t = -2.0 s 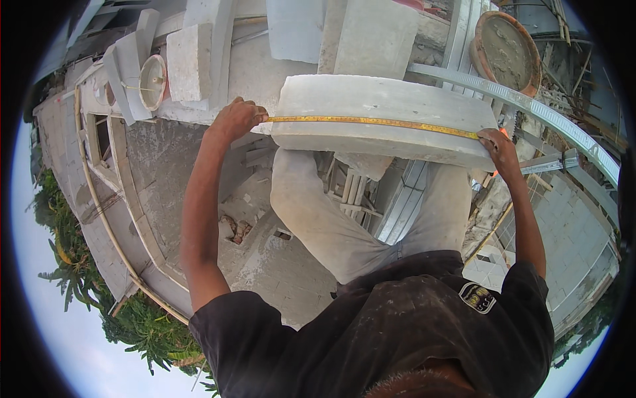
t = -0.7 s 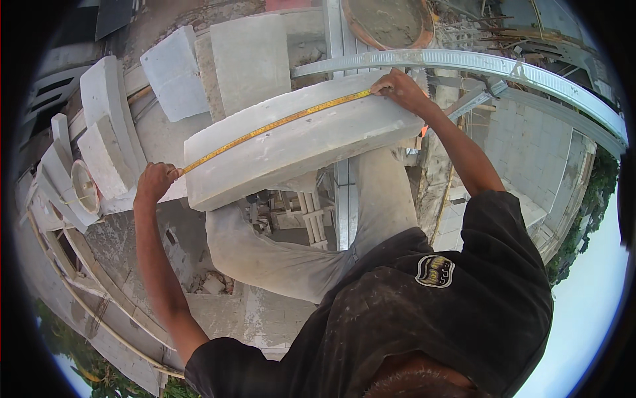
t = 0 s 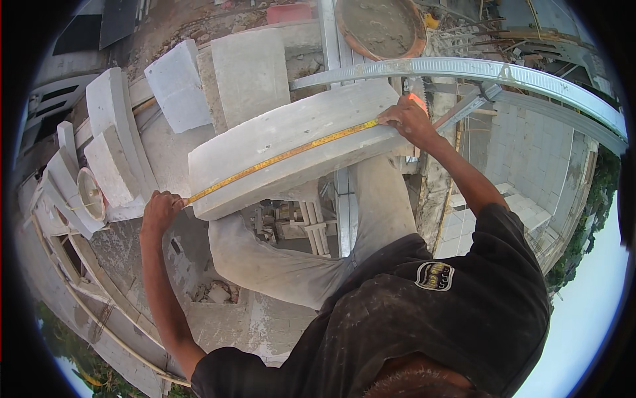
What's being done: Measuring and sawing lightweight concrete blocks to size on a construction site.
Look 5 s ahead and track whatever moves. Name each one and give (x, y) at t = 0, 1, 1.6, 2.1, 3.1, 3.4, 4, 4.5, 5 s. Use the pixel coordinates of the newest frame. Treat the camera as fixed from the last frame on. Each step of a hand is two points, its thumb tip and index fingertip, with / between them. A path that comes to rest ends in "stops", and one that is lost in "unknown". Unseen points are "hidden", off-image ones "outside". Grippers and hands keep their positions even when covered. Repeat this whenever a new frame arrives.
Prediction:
long white lightweight concrete block: (298, 149) (298, 149) (298, 149) (298, 149) (299, 145) (300, 140) (290, 156) (326, 121) (315, 112)
orange and black tape measure: (179, 203) (179, 201) (255, 183) (271, 126) (244, 63) stops
left hand: (185, 202)/(179, 204) (186, 200)/(180, 202) (269, 196)/(236, 151) (224, 102)/(232, 89) (205, 159)/(207, 167) (201, 156)/(202, 161) (146, 231)/(131, 191) (151, 183)/(177, 148) (168, 141)/(190, 127)
right hand: (389, 123)/(382, 119) (385, 118)/(379, 114) (289, 176)/(276, 168) (270, 162)/(255, 119) (354, 120)/(355, 110) (375, 81)/(392, 86) (444, 113)/(431, 113) (461, 116)/(444, 101) (435, 97)/(422, 108)

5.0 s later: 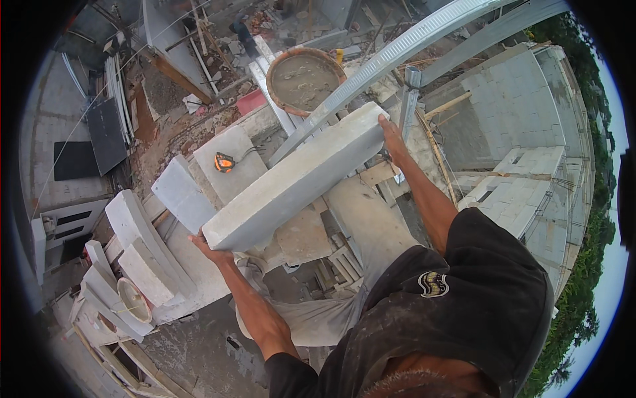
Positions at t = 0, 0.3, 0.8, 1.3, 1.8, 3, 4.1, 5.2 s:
long white lightweight concrete block: (298, 179) (302, 174) (304, 168) (298, 170) (304, 175) (318, 202) (316, 216) (330, 200)
hand saw with orange handle: (380, 134) (380, 134) (380, 134) (380, 134) (381, 128) (372, 124) (373, 95) (485, 193)
left hand: (189, 240)/(203, 225) (217, 209)/(203, 201) (269, 198)/(250, 169) (271, 201)/(253, 171) (280, 210)/(263, 181) (341, 204)/(337, 168) (341, 225)/(343, 188) (326, 216)/(333, 172)
right hand: (382, 115)/(381, 131) (372, 113)/(377, 122) (381, 173)/(375, 155) (380, 166)/(372, 154) (383, 152)/(380, 145) (368, 144)/(363, 133) (370, 112)/(375, 106) (473, 242)/(472, 239)

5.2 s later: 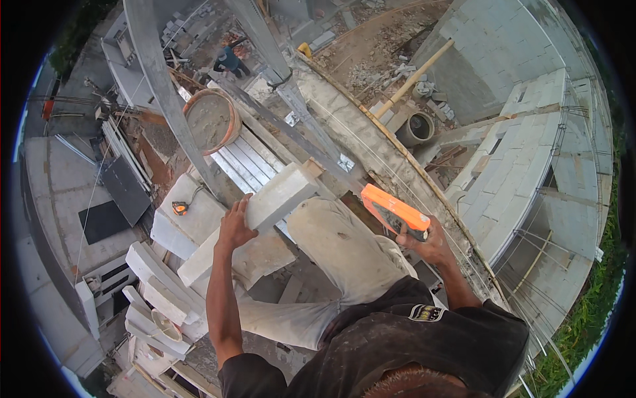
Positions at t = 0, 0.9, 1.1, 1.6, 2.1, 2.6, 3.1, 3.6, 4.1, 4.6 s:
long white lightweight concrete block: (253, 219) (253, 192) (252, 194) stops
hand saw with orange handle: (353, 186) (328, 184) (327, 180) (339, 198) (329, 199) (333, 205) (333, 212) (321, 205) (336, 227) (334, 215)
left hand: (256, 234)/(251, 193) (272, 186)/(253, 150) (275, 183)/(254, 150) (280, 192)/(257, 158) (280, 182)/(256, 152) stops
right hand: (395, 241)/(403, 233) (373, 246)/(384, 236) (372, 242)/(383, 234) (382, 255)/(390, 246) (371, 243)/(380, 228) (371, 251)/(383, 235) (375, 259)/(379, 238) (355, 242)/(359, 223) (362, 252)/(366, 233) (366, 245)/(368, 225)

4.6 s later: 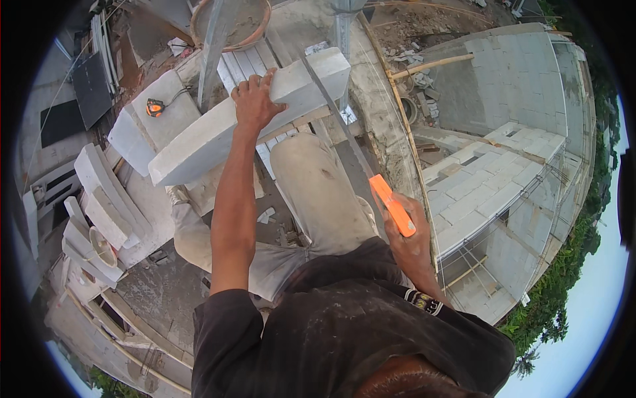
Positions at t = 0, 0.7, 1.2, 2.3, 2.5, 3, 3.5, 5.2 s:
hand saw with orange handle: (365, 162) (344, 140) (367, 179) (332, 108) (369, 187) (368, 180) (343, 136) (336, 118)
right hand: (377, 204)/(385, 184) (363, 186)/(372, 170) (376, 216)/(387, 200) (353, 162)/(362, 144) (380, 219)/(388, 201) (377, 214)/(386, 196) (367, 185)/(374, 169) (384, 221)/(390, 208)

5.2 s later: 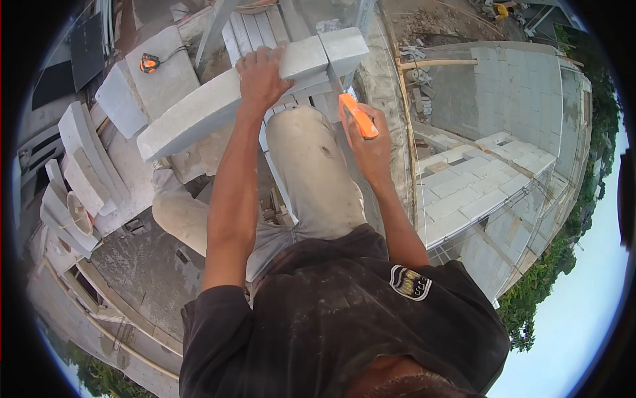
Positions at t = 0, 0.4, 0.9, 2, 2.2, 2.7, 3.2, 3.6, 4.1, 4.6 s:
hand saw with orange handle: (342, 95) (342, 89) (340, 93) (365, 163) (336, 84) (334, 85) (338, 97) (333, 86) (334, 94) (336, 99)
right hand: (377, 207)/(385, 195) (357, 137)/(366, 123) (355, 143)/(363, 128) (375, 200)/(382, 185) (350, 125)/(357, 114) (344, 128)/(351, 115) (345, 137)/(355, 123) (345, 125)/(354, 112) (347, 137)/(355, 125) (350, 141)/(358, 129)

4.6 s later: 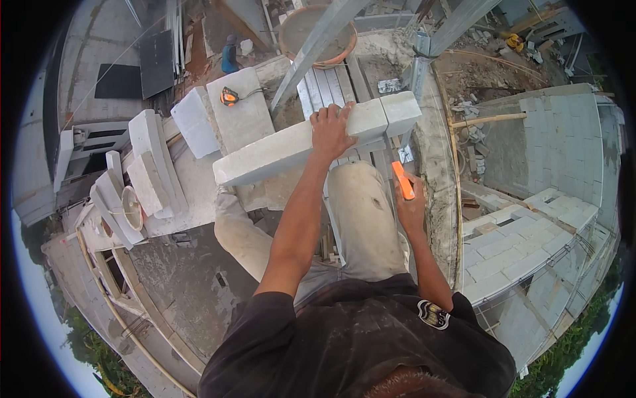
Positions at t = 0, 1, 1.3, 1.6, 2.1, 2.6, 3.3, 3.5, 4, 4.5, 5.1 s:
long white lightweight concrete block: (318, 139) (317, 138) (320, 139) (320, 131) (320, 132) (321, 134) (316, 129) (322, 132) (325, 132) stops
hand saw with orange handle: (394, 157) (398, 180) (390, 161) (410, 226) (405, 207) (399, 184) (410, 210) (408, 219) (403, 223) (407, 214) (404, 176)
left hand: (355, 143)/(351, 105) (355, 138)/(348, 100) (352, 138)/(346, 101) (352, 131)/(345, 94) (349, 127)/(342, 90) (352, 129)/(344, 92) (345, 122)/(334, 86) (349, 132)/(340, 95) (370, 134)/(352, 94) (376, 120)/(361, 85) (377, 123)/(366, 87)
right hand: (402, 196)/(410, 186) (408, 213)/(417, 198) (399, 211)/(407, 198) (412, 260)/(421, 246) (407, 241)/(418, 225) (404, 214)/(412, 199) (416, 248)/(426, 232) (414, 263)/(424, 248) (404, 269)/(416, 252) (406, 272)/(420, 259) (404, 213)/(416, 200)

